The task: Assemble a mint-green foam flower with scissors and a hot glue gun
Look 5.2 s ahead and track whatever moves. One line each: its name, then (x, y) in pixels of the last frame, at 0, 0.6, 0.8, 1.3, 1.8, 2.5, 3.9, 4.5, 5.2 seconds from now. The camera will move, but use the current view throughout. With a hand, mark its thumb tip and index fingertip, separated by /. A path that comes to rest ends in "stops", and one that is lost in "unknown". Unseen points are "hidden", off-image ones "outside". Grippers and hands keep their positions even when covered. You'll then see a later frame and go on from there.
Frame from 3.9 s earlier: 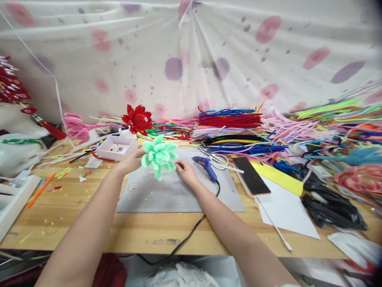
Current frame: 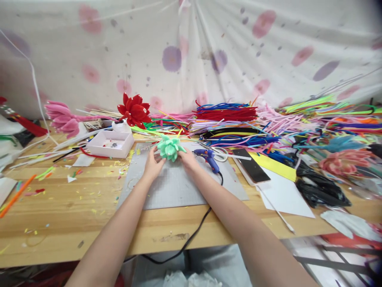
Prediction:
blue hot glue gun: (208, 157) (208, 157) (208, 157) (208, 157) (207, 154) (208, 151) (199, 161) (197, 162) (207, 156)
left hand: (164, 159)/(158, 146) (143, 152)/(146, 158) (142, 153)/(144, 159) (155, 157)/(150, 152) (164, 155)/(159, 148) (135, 163)/(134, 164) (171, 163)/(171, 163) (172, 163)/(172, 163) (175, 170)/(173, 169)

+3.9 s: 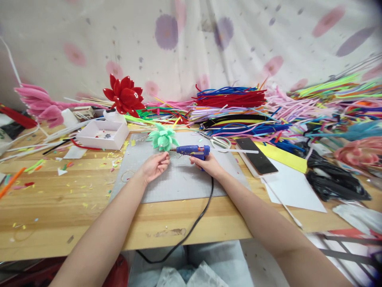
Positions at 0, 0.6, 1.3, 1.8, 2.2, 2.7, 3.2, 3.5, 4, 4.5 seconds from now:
blue hot glue gun: (197, 151) (195, 152) (207, 145) (210, 144) (209, 143) (202, 148) (199, 150) stops
left hand: (167, 154)/(167, 154) (168, 154)/(168, 154) (172, 161)/(170, 160) (170, 168)/(171, 167) (170, 162)/(169, 163) (170, 155)/(169, 154) (167, 153)/(169, 153) (167, 152)/(168, 153) (171, 152)/(169, 155) (169, 152)/(168, 151)
right hand: (189, 158)/(193, 161) (188, 159)/(190, 156) (200, 149)/(201, 158) (205, 147)/(202, 154) (204, 147)/(202, 154) (196, 153)/(197, 159) (191, 155)/(194, 161) (189, 158)/(193, 162) stops

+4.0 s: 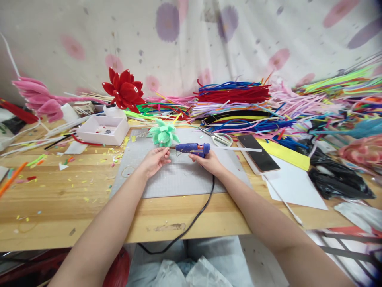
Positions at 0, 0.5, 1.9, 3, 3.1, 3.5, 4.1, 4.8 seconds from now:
blue hot glue gun: (196, 149) (197, 148) (195, 149) (195, 148) (195, 148) (195, 148) (217, 135) (211, 142)
left hand: (171, 149)/(169, 151) (169, 149)/(168, 147) (170, 148)/(168, 149) (169, 148)/(168, 149) (169, 148)/(168, 149) (169, 148)/(168, 149) (168, 148)/(168, 148) (166, 142)/(165, 143)
right hand: (188, 155)/(192, 156) (189, 154)/(193, 156) (189, 154)/(191, 153) (189, 154)/(191, 154) (189, 154)/(191, 154) (189, 154)/(192, 155) (210, 139)/(205, 146) (209, 152)/(217, 149)

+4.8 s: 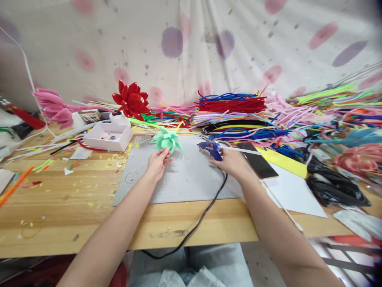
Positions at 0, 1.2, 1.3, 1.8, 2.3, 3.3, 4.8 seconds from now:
left hand: (169, 148)/(168, 150) (172, 148)/(173, 147) (172, 148)/(173, 147) (172, 148)/(173, 146) (172, 147)/(173, 146) (171, 147)/(174, 145) (147, 148)/(148, 144)
right hand: (210, 159)/(217, 155) (178, 150)/(173, 144) (179, 150)/(173, 144) (179, 151)/(172, 144) (178, 151)/(172, 144) (178, 152)/(172, 144) (197, 165)/(198, 168)

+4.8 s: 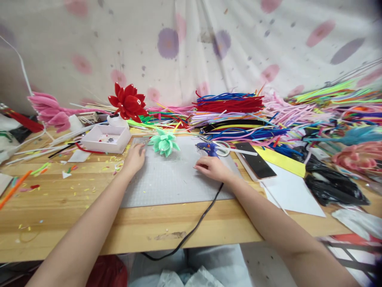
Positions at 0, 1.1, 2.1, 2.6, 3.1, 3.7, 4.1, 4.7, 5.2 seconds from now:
left hand: (144, 149)/(146, 146) (149, 163)/(149, 151) (143, 161)/(143, 157) (139, 153)/(140, 153) (154, 152)/(155, 152) (156, 160)/(159, 161) (164, 159)/(165, 157) (169, 160)/(171, 158) (166, 159)/(166, 159)
right hand: (195, 167)/(196, 169) (205, 157)/(209, 154) (205, 156)/(208, 156) (211, 164)/(222, 164) (171, 175)/(171, 175) (177, 162)/(177, 162) (172, 158)/(175, 162) (168, 155)/(173, 161) (172, 158)/(176, 162)

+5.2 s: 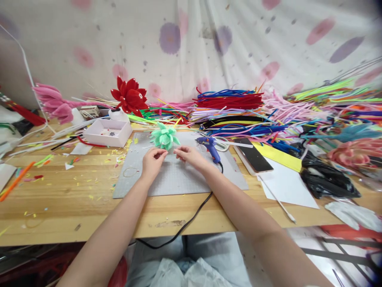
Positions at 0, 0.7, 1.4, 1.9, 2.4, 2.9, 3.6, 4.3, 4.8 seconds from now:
blue hot glue gun: (210, 146) (202, 143) (192, 140) (188, 147) stops
left hand: (167, 153)/(167, 152) (162, 149)/(162, 149) (159, 150)/(160, 148) (155, 150)/(156, 148) (155, 149)/(157, 149) (157, 150)/(158, 147) stops

